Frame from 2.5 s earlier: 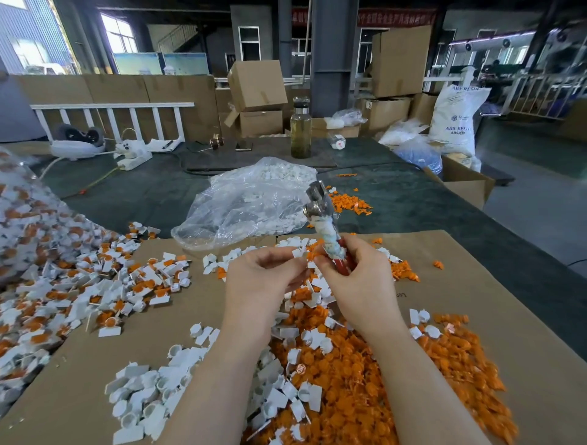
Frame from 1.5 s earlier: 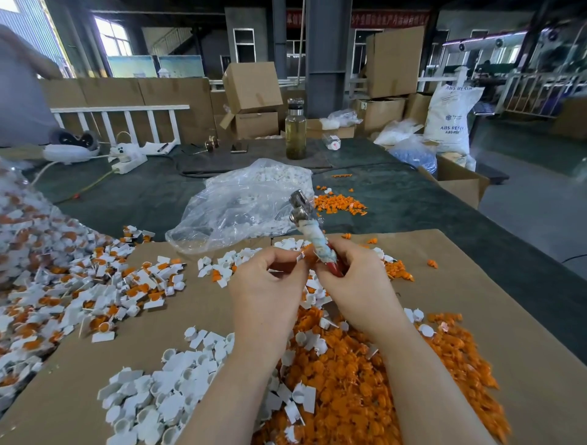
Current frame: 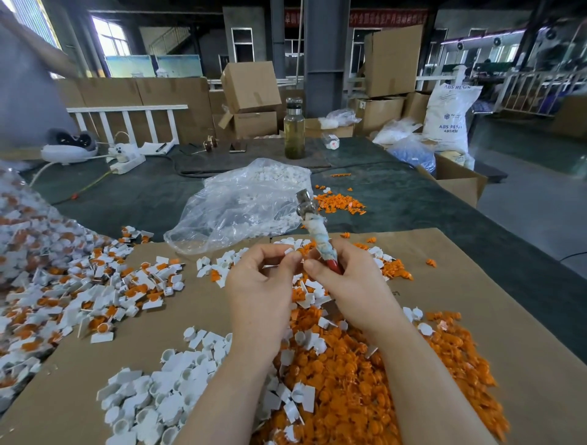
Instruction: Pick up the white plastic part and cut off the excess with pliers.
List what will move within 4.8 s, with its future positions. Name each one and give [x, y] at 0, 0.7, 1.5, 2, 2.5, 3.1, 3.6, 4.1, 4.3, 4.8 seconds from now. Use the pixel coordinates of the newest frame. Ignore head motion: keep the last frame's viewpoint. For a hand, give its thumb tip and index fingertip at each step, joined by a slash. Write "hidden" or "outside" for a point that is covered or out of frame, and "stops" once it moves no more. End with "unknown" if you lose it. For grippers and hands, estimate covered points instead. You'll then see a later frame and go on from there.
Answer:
pliers with taped red handle: [321, 239] [304, 267] [326, 258] [319, 276] [300, 292] [310, 261] [329, 237] [327, 236] [326, 237] [315, 240]
small white plastic part: [291, 252] [264, 240] [199, 265] hidden hidden hidden hidden hidden hidden hidden
small white plastic part: hidden hidden hidden hidden hidden [274, 301] [296, 263] [297, 253] [298, 252] [293, 256]
left hand: [293, 249]/[293, 249] [267, 242]/[265, 241] [194, 273]/[197, 271] [140, 302]/[147, 283] [253, 292]/[261, 281] [282, 300]/[278, 302] [297, 264]/[292, 264] [303, 256]/[298, 254] [304, 253]/[299, 251] [296, 251]/[293, 256]
right hand: [303, 258]/[307, 262] [299, 299]/[298, 297] [327, 278]/[330, 285] [325, 296]/[335, 302] [299, 307]/[316, 306] [308, 277]/[317, 283] [308, 255]/[312, 256] [307, 248]/[314, 252] [305, 249]/[313, 249] [304, 260]/[304, 256]

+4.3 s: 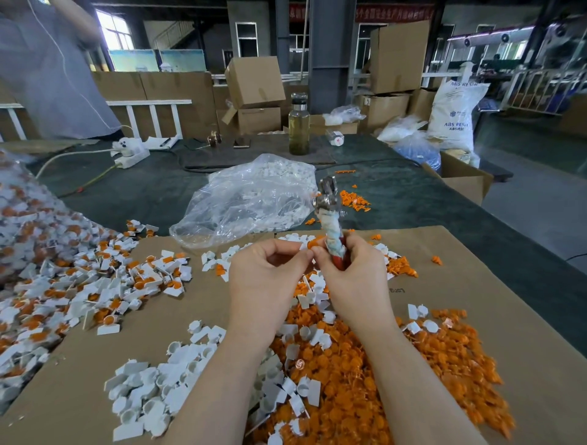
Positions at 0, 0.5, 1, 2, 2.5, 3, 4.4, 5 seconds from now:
pliers with taped red handle: [332, 232] [321, 235] [329, 246] [311, 265] [327, 258] [323, 264] [320, 246] [337, 236]
small white plastic part: [305, 247] [299, 250] [283, 243] [273, 242] [188, 264] hidden hidden hidden
left hand: [310, 247]/[305, 245] [302, 246]/[300, 251] [286, 244]/[284, 244] [277, 244]/[278, 244] [186, 263]/[187, 258] [169, 256]/[171, 253] [276, 282]/[273, 284] [290, 265]/[300, 264]
right hand: [312, 244]/[320, 243] [310, 255]/[310, 251] [317, 277]/[319, 272] [322, 302]/[309, 302] [327, 284]/[331, 284] [323, 286]/[335, 295] [314, 271]/[319, 275] [325, 260]/[317, 253]

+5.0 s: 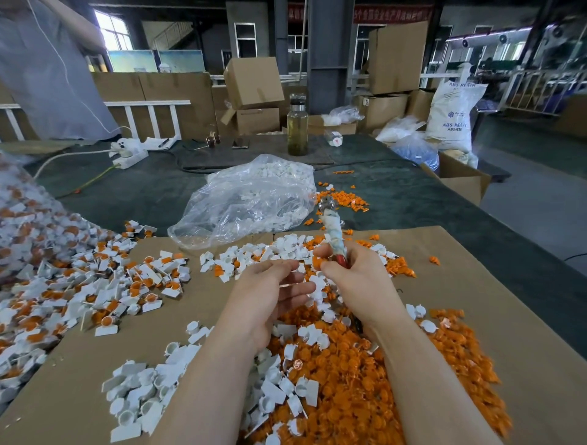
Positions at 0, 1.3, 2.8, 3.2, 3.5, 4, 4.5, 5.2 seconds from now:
pliers with taped red handle: [335, 236] [338, 236] [323, 237] [327, 245] [317, 261] [311, 264] [309, 269] [323, 267]
small white plastic part: hidden [303, 303] [302, 249] [286, 243] [278, 239] [273, 238] [273, 244] hidden
left hand: [288, 265]/[298, 264] [307, 302]/[294, 302] [307, 248]/[305, 251] [289, 243]/[288, 244] [280, 240]/[280, 239] [277, 239]/[277, 239] [276, 247]/[277, 245] [149, 283]/[157, 273]
right hand: [323, 260]/[315, 253] [311, 257]/[323, 255] [308, 254]/[313, 249] [314, 276]/[312, 268] [310, 297]/[309, 286] [315, 300]/[302, 298] [317, 298]/[305, 300] [323, 291]/[336, 294]

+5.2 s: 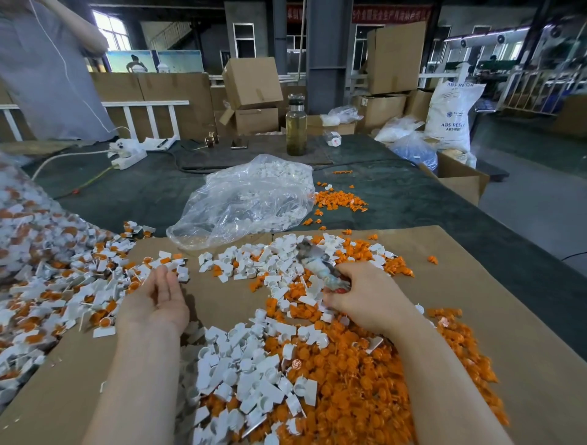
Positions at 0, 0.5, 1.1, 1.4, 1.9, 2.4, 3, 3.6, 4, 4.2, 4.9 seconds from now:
pliers with taped red handle: [321, 267] [288, 288] [310, 256] [326, 240] [334, 233] [333, 233] [331, 235] [318, 236] [324, 248] [319, 255] [312, 263]
small white plastic part: hidden hidden [270, 299] [285, 267] [288, 249] [293, 252] [301, 241] [297, 243] [285, 239] [279, 235] [274, 237]
left hand: [148, 283]/[155, 274] [235, 263]/[235, 261] [276, 302]/[267, 297] [285, 264]/[290, 248] [285, 238]/[296, 250] [294, 253]/[289, 245] [307, 243]/[304, 241] [305, 243]/[300, 242] [287, 238]/[285, 239] [281, 236]/[280, 235] [279, 240]/[279, 238]
right hand: [321, 291]/[334, 294] [290, 297]/[295, 287] [305, 269]/[312, 269] [316, 253]/[324, 268] [314, 243]/[312, 245] [310, 244]/[312, 240] [310, 241]/[320, 241] [306, 252]/[308, 248] [311, 276]/[311, 268] [309, 288]/[310, 279] [318, 292]/[305, 293]

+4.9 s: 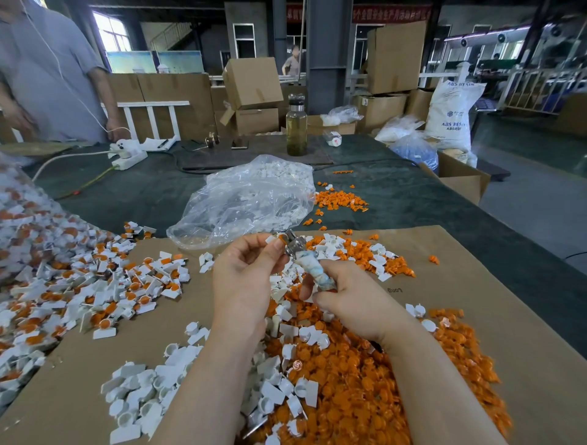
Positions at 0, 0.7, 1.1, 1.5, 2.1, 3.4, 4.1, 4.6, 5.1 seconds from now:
pliers with taped red handle: [312, 266] [329, 258] [296, 289] [294, 295] [304, 274] [330, 237] [326, 239] [324, 239] [321, 240]
small white plastic part: [273, 239] [171, 266] hidden hidden hidden hidden hidden hidden hidden
small white plastic part: hidden hidden hidden hidden [288, 305] [300, 262] [300, 259] stops
left hand: [278, 242]/[278, 241] [160, 282]/[168, 275] [213, 251]/[213, 249] [277, 314]/[275, 309] [286, 311]/[282, 309] [302, 259]/[297, 261] [305, 254]/[301, 256] stops
right hand: [317, 295]/[304, 296] [322, 275]/[330, 280] [300, 304]/[304, 298] [304, 309]/[306, 297] [303, 285]/[312, 282] [309, 252]/[313, 245] [307, 255]/[311, 244] stops

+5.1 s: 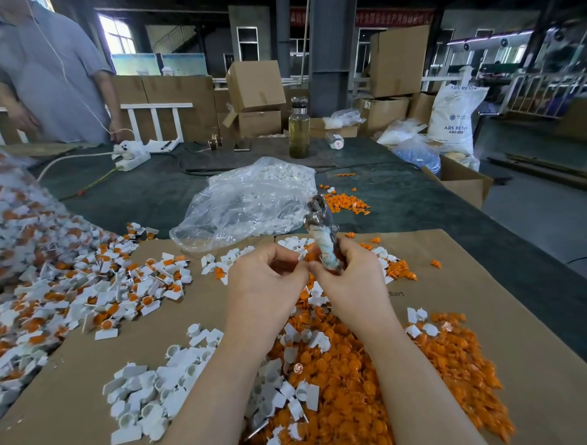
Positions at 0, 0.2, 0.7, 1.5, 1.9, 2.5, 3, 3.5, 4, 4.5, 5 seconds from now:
pliers with taped red handle: [324, 243] [317, 246] [321, 264] [314, 271] [315, 267] [326, 260] [300, 263] [358, 245] [348, 275] [325, 264] [318, 253]
small white plastic part: [302, 260] [295, 258] [282, 246] [277, 246] [240, 250] hidden hidden hidden hidden hidden hidden
left hand: [307, 258]/[307, 261] [304, 253]/[299, 262] [283, 249]/[285, 250] [282, 250]/[282, 250] [244, 254]/[248, 251] [171, 252]/[176, 252] [324, 273]/[316, 261] [307, 290]/[277, 263] [332, 386]/[319, 288] [329, 320]/[306, 266] [313, 285]/[324, 270]
right hand: [308, 261]/[312, 249] [307, 263]/[308, 256] [313, 299]/[311, 286] [318, 301]/[306, 302] [315, 292]/[318, 290] [327, 280]/[331, 282] [303, 293]/[302, 267] [362, 268]/[365, 267] [370, 303]/[369, 301] [327, 286]/[337, 287] [305, 274]/[324, 288]

